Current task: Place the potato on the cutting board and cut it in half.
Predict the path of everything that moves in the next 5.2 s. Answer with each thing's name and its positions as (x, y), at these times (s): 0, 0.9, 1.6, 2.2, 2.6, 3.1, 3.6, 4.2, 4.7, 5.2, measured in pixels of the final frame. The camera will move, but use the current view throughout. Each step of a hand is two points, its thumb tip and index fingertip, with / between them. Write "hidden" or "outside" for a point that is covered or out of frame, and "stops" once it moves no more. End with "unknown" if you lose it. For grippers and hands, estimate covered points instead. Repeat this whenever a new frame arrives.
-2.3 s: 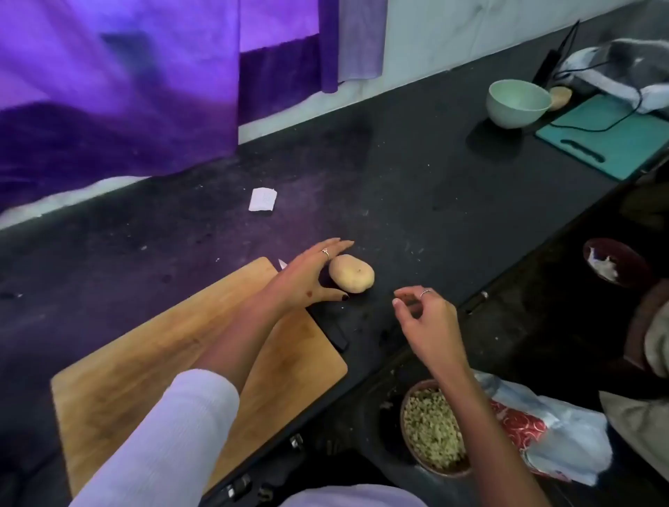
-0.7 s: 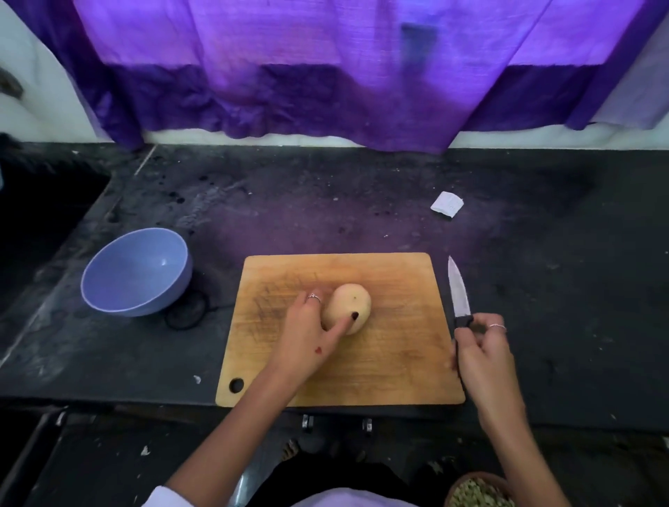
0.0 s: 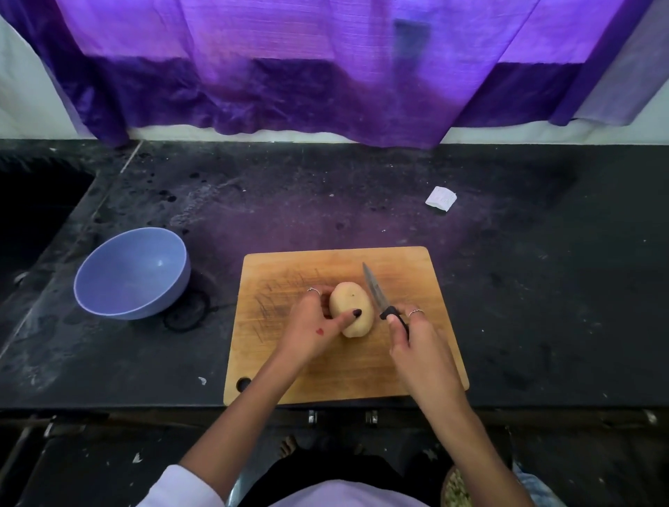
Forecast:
potato: (351, 308) (352, 293) (351, 292) (354, 292) (351, 289) (352, 286) (351, 284) (349, 286) (353, 286) (358, 292)
black-handled knife: (385, 307) (369, 295) (366, 281) (370, 283) (364, 275) (365, 272) (364, 270) (358, 271) (364, 278) (374, 274)
left hand: (358, 310)/(340, 286) (354, 299)/(348, 267) (352, 296)/(347, 264) (356, 295)/(352, 267) (354, 287)/(346, 264) (358, 306)/(342, 257) (353, 307)/(342, 258) (357, 304)/(343, 256) (361, 305)/(347, 258) (355, 314)/(353, 263)
right hand: (390, 312)/(388, 299) (372, 307)/(369, 278) (367, 291)/(367, 258) (368, 301)/(374, 257) (364, 286)/(364, 260) (365, 287)/(361, 257) (365, 279)/(361, 258) (353, 288)/(355, 270) (368, 295)/(363, 265) (380, 279)/(374, 275)

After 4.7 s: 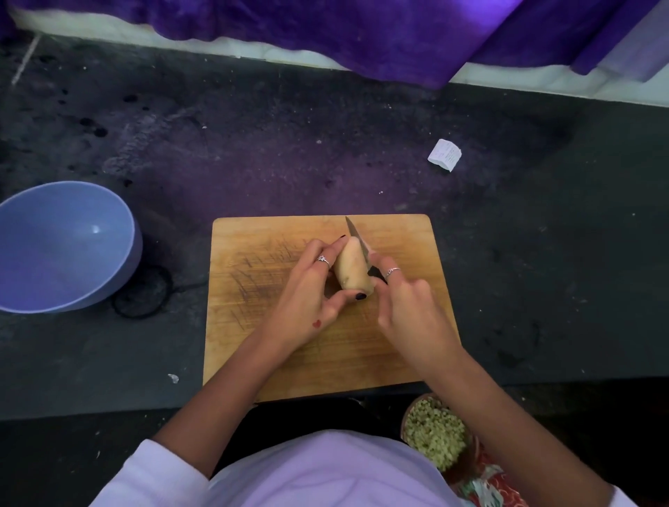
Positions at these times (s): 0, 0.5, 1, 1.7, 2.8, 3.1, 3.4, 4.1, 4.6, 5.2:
potato: (352, 267) (358, 274) (362, 272) (354, 268) (382, 280) (376, 275) (376, 274) (384, 277) stops
black-handled knife: (369, 261) (384, 261) (390, 254) (368, 265) (415, 258) (397, 272) (397, 275) (409, 276) (399, 284) (400, 280)
left hand: (362, 289)/(346, 232) (353, 298)/(353, 238) (356, 295)/(357, 234) (357, 289)/(346, 233) (369, 299)/(380, 247) (371, 294)/(368, 241) (377, 296)/(369, 238) (373, 299)/(377, 243) (375, 296)/(374, 242) (375, 294)/(379, 238)
right hand: (373, 281)/(366, 243) (392, 268)/(382, 259) (398, 251)/(386, 248) (370, 294)/(367, 245) (423, 254)/(411, 257) (402, 280)/(388, 260) (397, 284)/(389, 254) (418, 275)/(428, 296) (397, 290)/(403, 312) (388, 286)/(395, 296)

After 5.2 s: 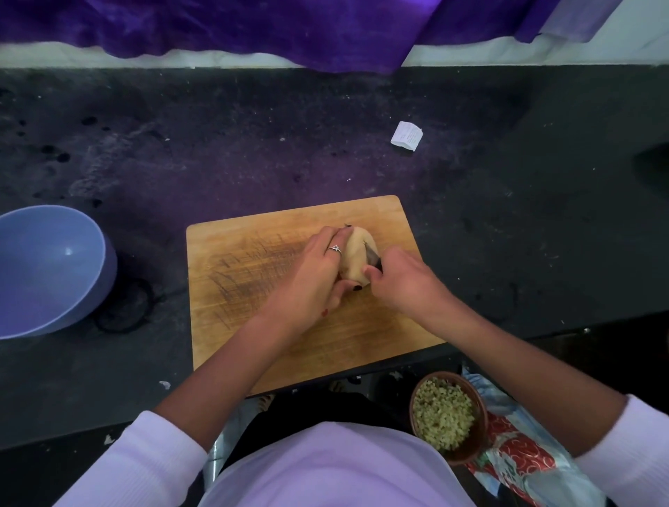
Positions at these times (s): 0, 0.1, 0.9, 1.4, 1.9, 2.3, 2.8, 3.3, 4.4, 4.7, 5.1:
black-handled knife: (374, 259) (374, 260) (375, 263) (368, 263) (374, 275) (373, 272) (364, 277) (367, 274) (375, 273) (372, 276) (370, 282)
right hand: (363, 266)/(372, 275) (363, 267)/(376, 279) (369, 267)/(378, 290) (370, 265)/(377, 289) (368, 285)/(373, 292) (363, 276)/(378, 287) (364, 295)/(366, 298) (363, 286)/(370, 286) (371, 277)/(382, 292) (374, 281)/(380, 283) (366, 286)/(374, 286)

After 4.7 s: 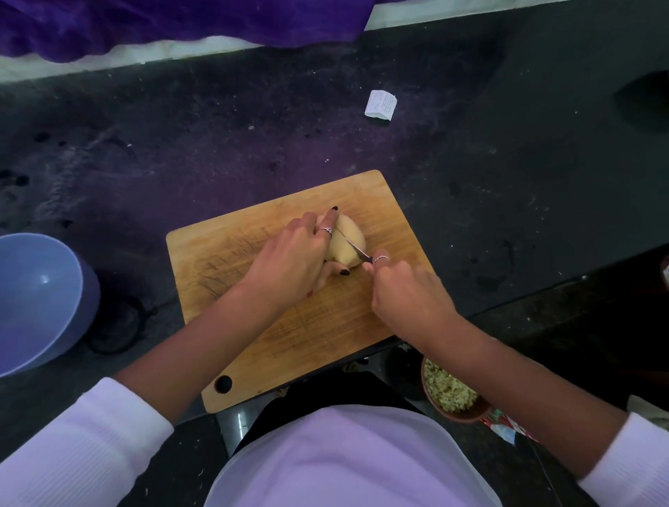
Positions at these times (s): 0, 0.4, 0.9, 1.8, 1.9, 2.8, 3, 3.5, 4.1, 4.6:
potato: (344, 240) (347, 239) (350, 240) (349, 240) (351, 241) (352, 237) (351, 231) (344, 216) (330, 218) (330, 239)
black-handled knife: (364, 256) (363, 262) (363, 254) (359, 252) (355, 247) (359, 254) (362, 246) (345, 239) (351, 250) (384, 274)
left hand: (351, 255)/(335, 192) (353, 258)/(337, 195) (346, 260)/(322, 211) (349, 261)/(330, 205) (360, 265)/(340, 203) (358, 258)/(324, 215) (353, 249)/(330, 190) (343, 232)/(327, 182) (338, 238)/(331, 184) (346, 265)/(312, 195)
right hand: (366, 261)/(373, 262) (359, 267)/(367, 266) (362, 258)/(368, 257) (357, 260)/(362, 258) (357, 262)/(357, 263) (357, 260)/(364, 260) (359, 255)/(366, 261) (347, 248)/(345, 249) (350, 255)/(356, 260) (382, 276)/(393, 294)

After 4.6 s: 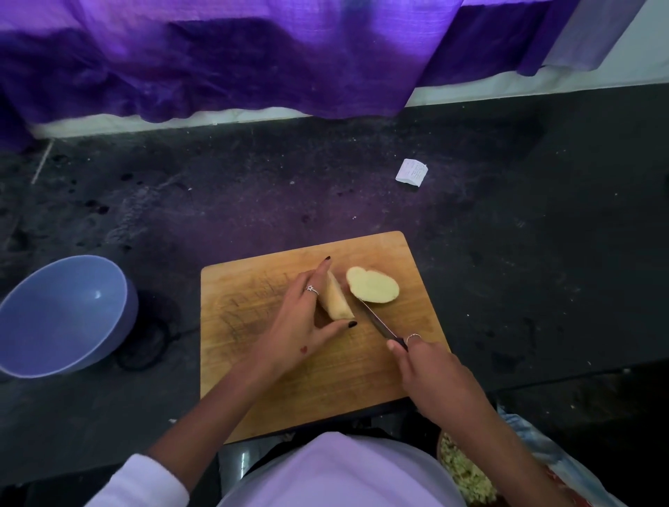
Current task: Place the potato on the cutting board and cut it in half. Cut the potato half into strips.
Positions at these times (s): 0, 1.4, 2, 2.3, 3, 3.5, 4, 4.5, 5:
potato: (333, 298) (337, 326) (337, 326) (337, 326) (311, 321) (300, 319) (298, 318) (297, 326) (304, 333)
black-handled knife: (391, 335) (476, 348) (503, 341) (474, 317) (346, 326) (336, 320) (336, 315) (326, 318) (327, 324)
potato half: (373, 285) (385, 278) (400, 248) (392, 260) stops
left hand: (355, 320)/(332, 251) (382, 295)/(387, 256) (404, 266)/(397, 243) (410, 305)/(392, 246) (323, 348)/(308, 289) stops
right hand: (388, 336)/(399, 357) (473, 348)/(482, 376) (499, 342)/(504, 372) (471, 320)/(467, 341) (350, 334)/(340, 319) (339, 325)/(331, 308) (338, 314)/(332, 302) (329, 326)/(324, 309) (332, 342)/(324, 312)

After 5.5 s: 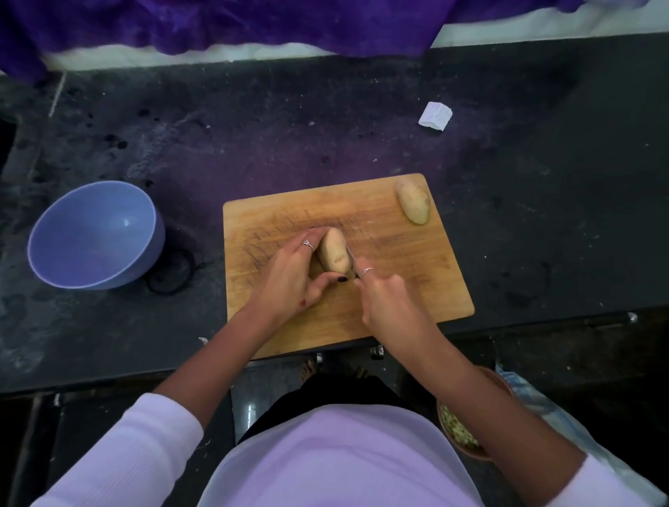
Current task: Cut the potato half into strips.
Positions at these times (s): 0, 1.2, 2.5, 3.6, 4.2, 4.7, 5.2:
black-handled knife: (353, 261) (357, 278) (353, 261) (351, 258) (344, 245) (344, 250) (349, 248)
left hand: (343, 274)/(327, 227) (340, 272)/(324, 223) (338, 273)/(322, 225) (343, 275)/(324, 233) (342, 272)/(325, 232) (341, 272)/(322, 232) (342, 279)/(329, 241)
right hand: (362, 287)/(351, 265) (375, 308)/(360, 267) (354, 266)/(350, 253) (350, 265)/(344, 248) (343, 246)/(341, 230) (350, 265)/(341, 243) (357, 273)/(344, 248)

